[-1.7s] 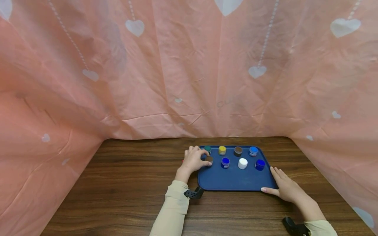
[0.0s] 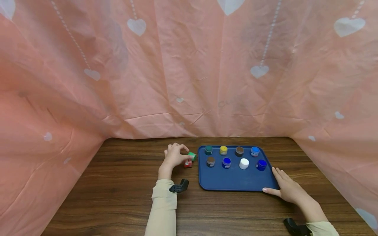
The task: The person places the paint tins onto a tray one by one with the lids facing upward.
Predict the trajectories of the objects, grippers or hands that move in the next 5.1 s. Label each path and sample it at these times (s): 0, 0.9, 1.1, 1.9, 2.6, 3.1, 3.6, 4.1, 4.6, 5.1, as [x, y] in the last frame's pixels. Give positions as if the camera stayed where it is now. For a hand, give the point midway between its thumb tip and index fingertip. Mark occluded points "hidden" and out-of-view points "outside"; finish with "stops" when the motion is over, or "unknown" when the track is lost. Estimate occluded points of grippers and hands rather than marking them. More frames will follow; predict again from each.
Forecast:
red paint tin: [188, 164] [188, 163] [188, 163] [193, 161] [210, 157] [224, 160] [235, 167] [244, 173] [252, 177] [251, 178]
left hand: [195, 155] [195, 166] [195, 166] [198, 162] [214, 159] [228, 162] [240, 168] [249, 173] [257, 176] [256, 177]

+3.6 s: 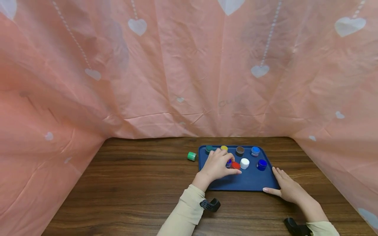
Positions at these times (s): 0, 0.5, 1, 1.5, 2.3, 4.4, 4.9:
red paint tin: [235, 167] [245, 172] [252, 176] stops
left hand: [240, 168] [250, 173] [257, 176] [256, 177] [257, 179] [210, 147] [201, 152]

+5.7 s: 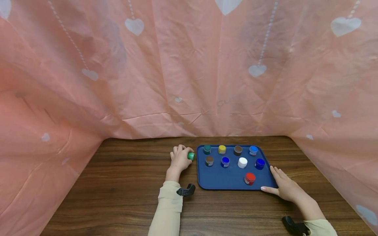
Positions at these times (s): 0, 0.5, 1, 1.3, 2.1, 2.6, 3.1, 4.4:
light green paint tin: [191, 156] [190, 156] [189, 155] [190, 153] [202, 149] [215, 155] [226, 164] [229, 179]
left hand: [196, 156] [196, 157] [194, 155] [195, 153] [206, 149] [219, 155] [230, 164] [234, 179]

